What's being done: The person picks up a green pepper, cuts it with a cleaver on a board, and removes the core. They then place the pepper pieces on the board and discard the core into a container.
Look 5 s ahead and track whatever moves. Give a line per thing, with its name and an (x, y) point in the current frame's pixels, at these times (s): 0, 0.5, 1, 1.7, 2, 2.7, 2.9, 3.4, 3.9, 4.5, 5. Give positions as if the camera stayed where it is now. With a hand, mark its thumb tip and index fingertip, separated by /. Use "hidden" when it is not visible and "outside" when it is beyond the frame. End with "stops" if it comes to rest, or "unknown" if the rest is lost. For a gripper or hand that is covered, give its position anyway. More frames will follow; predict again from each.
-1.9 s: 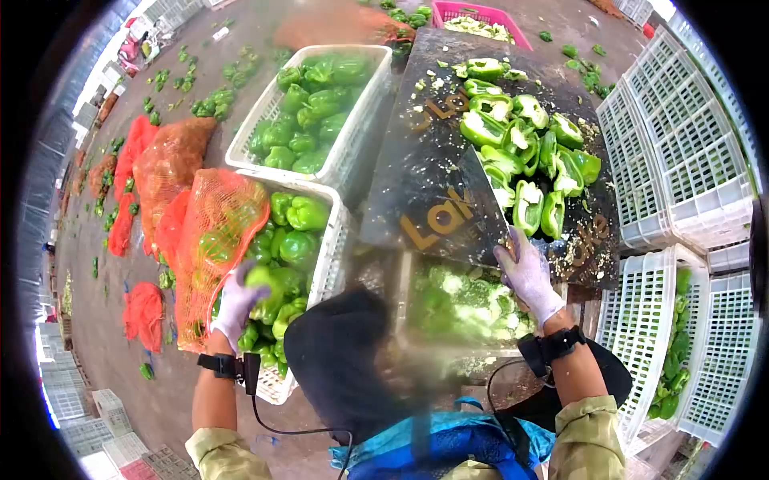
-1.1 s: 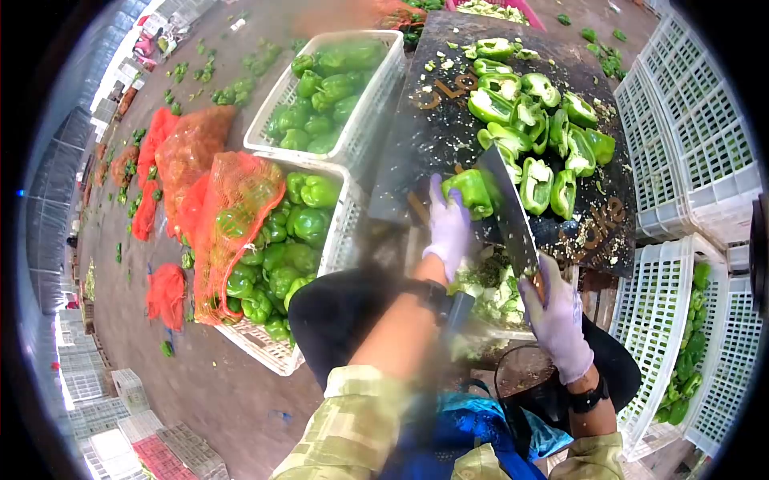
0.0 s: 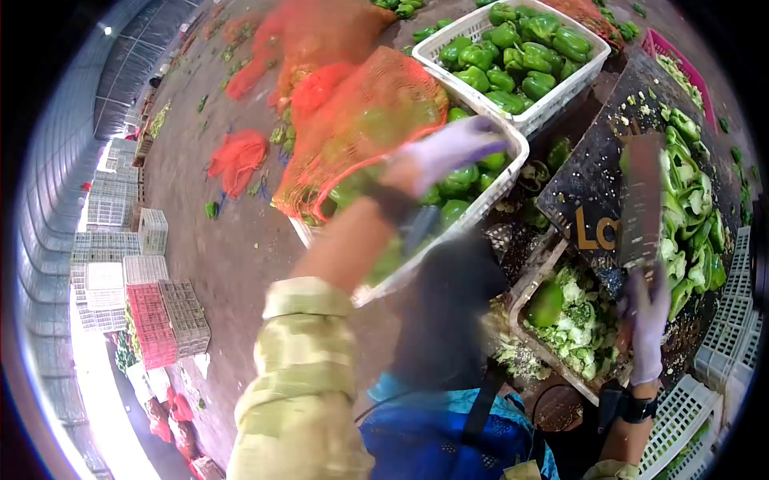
cleaver with wooden handle: (640, 206) (641, 228) (648, 241) (643, 281) (637, 262) (705, 299) (696, 327) (575, 348) (602, 365) (557, 360) (591, 375)
green bell pepper: (613, 181) (607, 131) stops
green bell pepper: hidden (415, 229) (564, 173) (616, 235) (616, 235) (604, 252) (617, 280) (591, 331) (585, 354) (575, 336) (568, 338)
left hand: (508, 146)/(505, 136) (417, 236)/(405, 216) (574, 218)/(561, 138) (609, 265)/(603, 204) (607, 263)/(605, 208) (600, 284)/(600, 226) (605, 309)/(612, 249) (584, 341)/(588, 324) (572, 395)/(593, 318) (570, 340)/(574, 316) (560, 370)/(574, 314)
right hand: (635, 271)/(642, 256) (632, 274)/(648, 264) (639, 295)/(647, 283) (635, 353)/(652, 330) (639, 332)/(653, 314) (681, 340)/(689, 334) (662, 387)/(674, 377) (577, 435)/(593, 413) (577, 432)/(593, 415) (565, 440)/(585, 416) (576, 432)/(588, 416)

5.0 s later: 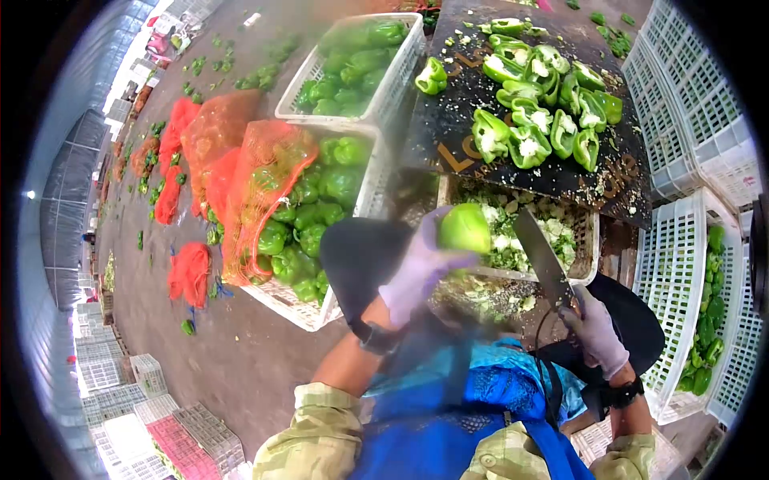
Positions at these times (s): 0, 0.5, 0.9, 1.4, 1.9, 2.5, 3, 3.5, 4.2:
cleaver with wooden handle: (541, 258) (642, 182) (619, 162) stops
green bell pepper: (464, 229) (469, 220) (471, 224) (512, 233) (468, 230) (530, 240) (562, 230) (725, 259) hidden
left hand: (474, 256)/(460, 210) (439, 201)/(491, 207) (441, 210)/(479, 206) (499, 229)/(499, 206) (454, 206)/(479, 213) (493, 201)/(511, 194) (519, 215)/(539, 204) (468, 145)/(477, 136) (449, 150)/(462, 141)
right hand: (563, 312)/(565, 291) (632, 234)/(649, 204) (603, 197)/(614, 179) (507, 267)/(516, 221) (480, 281)/(488, 223) (555, 284)/(552, 216) (605, 270)/(589, 192) (731, 301)/(730, 271) (533, 162)/(524, 141)

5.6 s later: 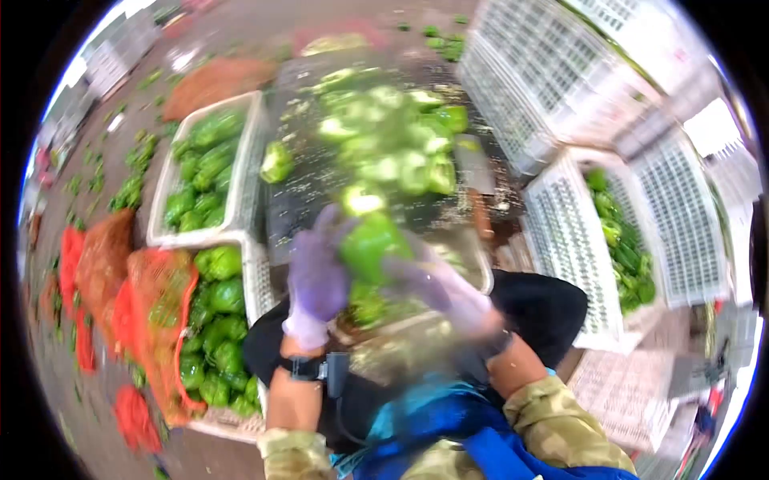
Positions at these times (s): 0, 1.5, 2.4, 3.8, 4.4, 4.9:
green pepper half: (363, 199) (360, 273) (353, 281) (357, 277) (338, 256) (380, 254)
left hand: (355, 252)/(344, 214) (376, 273)/(375, 230) (361, 278)/(370, 244) (371, 276)/(360, 246) (302, 228)/(325, 212) (309, 222)/(330, 202)
right hand: (390, 259)/(380, 234) (371, 290)/(363, 271) (346, 311)/(358, 285) (360, 307)/(361, 278) (424, 283)/(414, 251) (384, 260)/(376, 234)

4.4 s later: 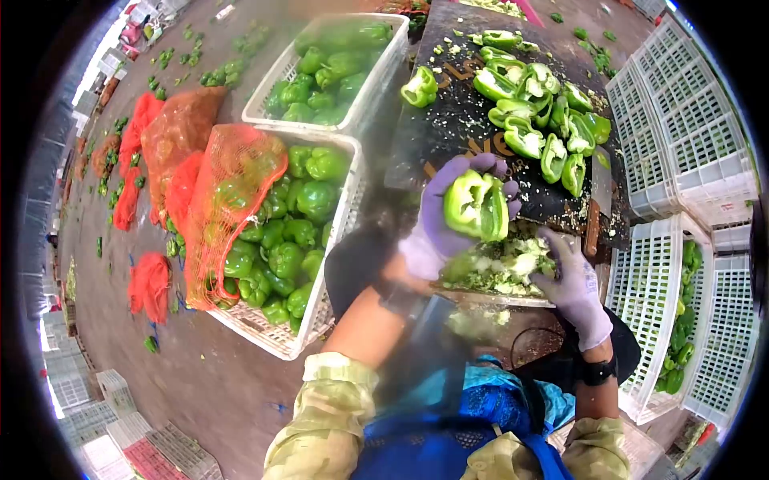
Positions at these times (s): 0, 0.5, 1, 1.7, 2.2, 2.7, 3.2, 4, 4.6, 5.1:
green pepper half: (477, 206) (522, 223) (512, 215) (487, 201) (644, 240) hidden hidden hidden hidden hidden
green pepper half: (573, 174) (573, 174) (573, 174) (573, 174) (573, 174) (573, 171) (503, 233) (497, 205) (501, 236) (502, 230)
left hand: (458, 161)/(490, 157) (470, 159)/(492, 150) (500, 177)/(518, 176) (486, 184)/(490, 175) (513, 187)/(529, 184) (493, 183)/(504, 180) (504, 251)/(518, 199) (490, 181)/(509, 165) (512, 203)/(526, 186) (507, 194)/(515, 180)
right hand: (540, 271)/(547, 236) (537, 234)/(526, 203) (501, 237)/(518, 195) (495, 259)/(488, 239) (633, 262)/(631, 240) (564, 188)/(579, 170) (498, 256)/(506, 224) (536, 238)/(542, 218) (512, 229)/(502, 221) (506, 258)/(520, 217)

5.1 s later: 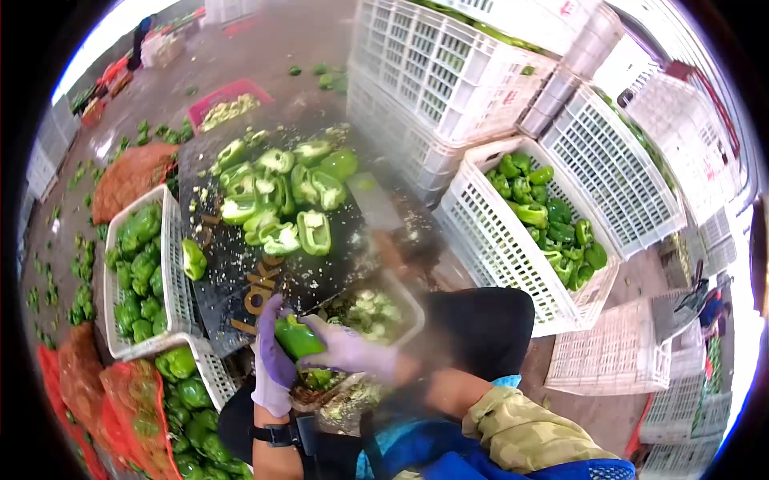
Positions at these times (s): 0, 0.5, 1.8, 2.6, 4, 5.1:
green pepper half: (299, 338) (494, 168) hidden hidden hidden hidden
green pepper half: (314, 232) (314, 232) (303, 341) (278, 328) (488, 198) hidden
green pepper half: (282, 240) (282, 240) (282, 240) (282, 240) (282, 240) (288, 341)
left hand: (270, 319)/(275, 298) (255, 318)/(264, 301) (257, 324)/(289, 313) (231, 336)/(240, 301) (278, 321)/(290, 298) (263, 325)/(284, 316)
right hand: (305, 364)/(300, 320) (500, 188)/(483, 172) (285, 364)/(284, 355) (323, 356)/(319, 334) (490, 244)/(450, 211) (289, 376)/(286, 339)

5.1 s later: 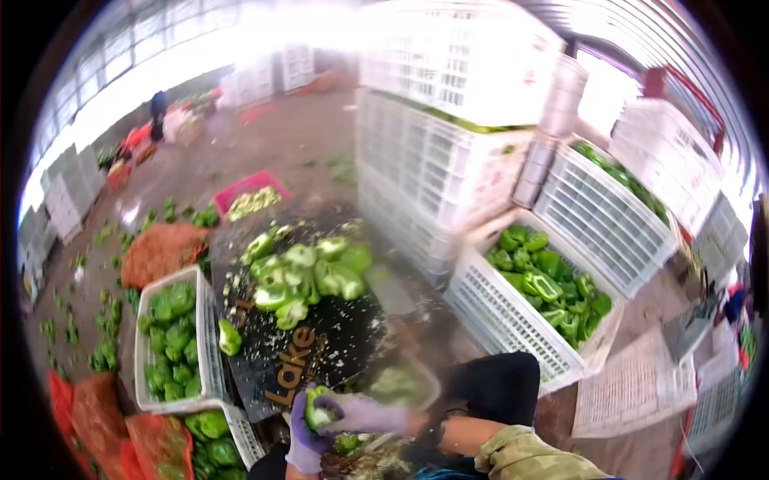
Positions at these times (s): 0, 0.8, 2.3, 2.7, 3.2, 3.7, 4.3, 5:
green pepper half: (318, 408) (350, 424) (358, 404) (520, 258) hidden hidden hidden hidden
green pepper half: (347, 282) (347, 282) (347, 282) (347, 282) (345, 275) (325, 389) (337, 425) (350, 423)
left hand: (297, 393)/(315, 387) (327, 415)/(342, 405) (371, 411)/(344, 384) (265, 387)/(280, 369) (261, 372)/(274, 361) (306, 380)/(330, 374) (323, 415)/(342, 404) (332, 418)/(352, 394)
right hand: (320, 432)/(318, 404) (373, 448)/(362, 429) (365, 423)/(356, 386) (521, 271)/(493, 259) (357, 290)/(347, 279) (333, 408)/(336, 385) (352, 432)/(352, 413) (353, 420)/(353, 423)

